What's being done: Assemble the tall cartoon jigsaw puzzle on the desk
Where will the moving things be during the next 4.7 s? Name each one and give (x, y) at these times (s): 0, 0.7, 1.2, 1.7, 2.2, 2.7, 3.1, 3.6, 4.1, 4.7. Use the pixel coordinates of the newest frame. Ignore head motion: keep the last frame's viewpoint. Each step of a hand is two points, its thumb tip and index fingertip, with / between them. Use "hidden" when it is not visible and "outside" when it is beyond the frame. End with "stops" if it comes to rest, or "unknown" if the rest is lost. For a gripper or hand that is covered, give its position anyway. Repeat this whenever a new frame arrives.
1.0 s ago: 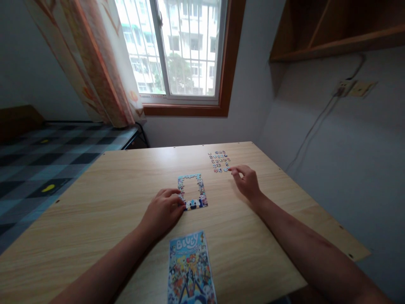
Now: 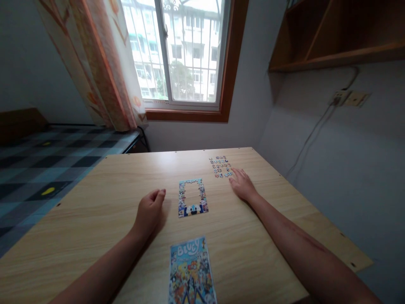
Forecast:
left hand: (165, 191)/(160, 204) (155, 191)/(160, 200) stops
right hand: (231, 178)/(231, 169) (233, 176)/(232, 169) (237, 168)/(237, 162) (238, 160)/(237, 158) (239, 156)/(239, 153) (225, 154)/(224, 150) (222, 157)/(219, 156) (219, 158)/(218, 158) (219, 160)/(215, 158) (213, 149)/(215, 150)

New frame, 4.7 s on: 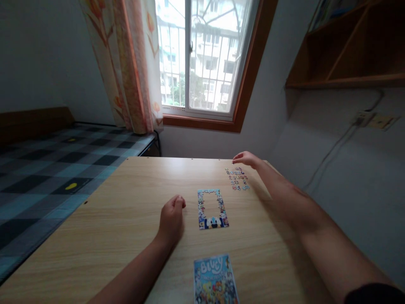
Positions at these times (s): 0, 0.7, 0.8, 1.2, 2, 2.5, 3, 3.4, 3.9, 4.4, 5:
white and blue puzzle piece: (233, 162) (224, 223) (225, 225) (225, 225) (222, 222) (224, 225) (223, 224) (223, 224) (221, 216) stops
left hand: (181, 197)/(182, 209) (219, 230)/(222, 221) (220, 231)/(222, 222) (221, 231)/(222, 226) (219, 228)/(218, 223) (219, 227)/(220, 225) (221, 230)/(221, 226) (220, 230)/(221, 226) (214, 225)/(219, 218) (214, 226)/(218, 225) (214, 225)/(218, 224)
right hand: (231, 159)/(233, 160) (227, 226)/(225, 219) (227, 227)/(226, 221) (228, 223)/(225, 222) (226, 227)/(221, 221) (223, 236)/(223, 223) (222, 236)/(223, 224) (227, 233)/(225, 229) (226, 215)/(222, 216) stops

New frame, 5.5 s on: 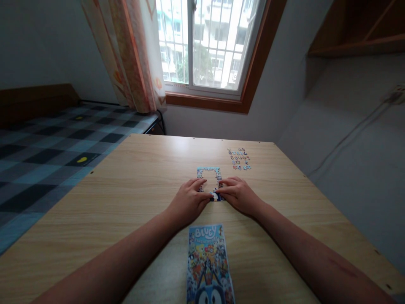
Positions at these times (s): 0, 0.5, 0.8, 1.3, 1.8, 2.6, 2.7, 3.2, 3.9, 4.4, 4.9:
dark blue puzzle piece: (246, 154) (246, 154) (246, 154) (246, 154) (246, 154) (246, 154) (246, 154) (244, 152) (245, 151) (251, 149) (233, 181)
left hand: (210, 198)/(214, 198) (208, 198)/(213, 198) (208, 197)/(213, 197) (207, 196)/(212, 196) (205, 196)/(211, 195) (186, 171)/(185, 172) (186, 171)/(184, 169) (186, 172)/(185, 169) (186, 173)/(186, 170) (186, 173)/(187, 171) (199, 184)/(201, 182)
right hand: (221, 194)/(215, 193) (223, 192)/(216, 189) (221, 194)/(214, 191) (221, 193)/(213, 191) (226, 185)/(219, 183) (252, 154)/(250, 152) (248, 152)/(248, 152) (245, 154)/(246, 153) (245, 154)/(246, 152) (251, 149)/(252, 149) (234, 180)/(235, 179)

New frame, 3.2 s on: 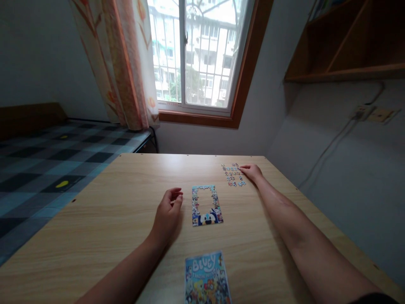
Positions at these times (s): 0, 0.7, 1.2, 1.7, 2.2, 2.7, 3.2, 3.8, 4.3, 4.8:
dark blue puzzle piece: (239, 168) (240, 167) (246, 166) (232, 202) (213, 213) (203, 205) (204, 211) (202, 214) stops
left hand: (183, 194)/(181, 191) (183, 195)/(182, 192) (183, 196)/(183, 193) (196, 207)/(199, 205) (207, 217)/(210, 210) (199, 207)/(201, 203) (198, 212)/(201, 209) (196, 212)/(200, 210) (199, 214)/(201, 211) (198, 214)/(201, 211)
right hand: (240, 169)/(240, 168) (240, 169)/(240, 168) (245, 165)/(247, 165) (232, 200)/(233, 197) (214, 213)/(215, 208) (222, 204)/(218, 201) (214, 215)/(207, 210) (211, 223)/(201, 215) stops

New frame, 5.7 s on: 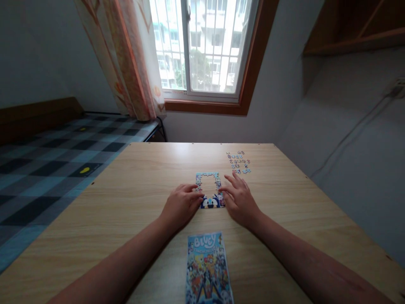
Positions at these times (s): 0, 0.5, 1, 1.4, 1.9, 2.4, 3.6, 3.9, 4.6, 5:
light blue puzzle piece: (244, 172) (244, 172) (244, 172) (244, 172) (242, 171) (243, 172) (208, 197) stops
left hand: (201, 198)/(204, 196) (201, 198)/(203, 196) (197, 190)/(195, 195) (186, 185)/(177, 196) (187, 186)/(177, 196) (187, 186)/(177, 197) (205, 198)/(206, 198) (206, 198)/(206, 197) (205, 201)/(205, 197) (204, 202)/(205, 198)
right hand: (224, 194)/(218, 192) (217, 199)/(214, 194) (224, 196)/(217, 193) (230, 193)/(222, 190) (239, 172)/(239, 168) (241, 174)/(241, 172) (210, 197)/(209, 193) (209, 195)/(210, 191) (210, 195)/(209, 196) (209, 196)/(208, 197)

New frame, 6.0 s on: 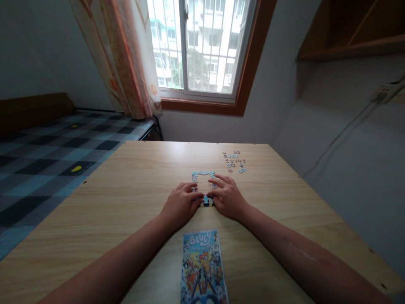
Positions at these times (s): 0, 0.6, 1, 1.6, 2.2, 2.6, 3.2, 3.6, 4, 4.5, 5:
multicolored puzzle piece: (242, 166) (242, 166) (242, 166) (242, 166) (242, 166) (242, 166) (239, 165) (237, 165) (236, 166) (235, 165) (226, 157)
left hand: (201, 199)/(204, 196) (189, 187)/(189, 184) (194, 188)/(188, 178) (179, 183)/(174, 174) (165, 166)/(156, 159) (159, 165)/(154, 161) (147, 162)/(150, 155) (145, 164)/(152, 162) (144, 164)/(152, 159) (146, 164)/(153, 159) (160, 163)/(165, 160)
right hand: (215, 197)/(207, 197) (215, 189)/(214, 181) (211, 187)/(215, 172) (221, 189)/(223, 175) (221, 193)/(221, 178) (221, 194)/(220, 178) (236, 163)/(235, 159) (232, 165)/(233, 164) (233, 166)/(234, 166) (234, 166)/(234, 166) (226, 158)/(223, 158)

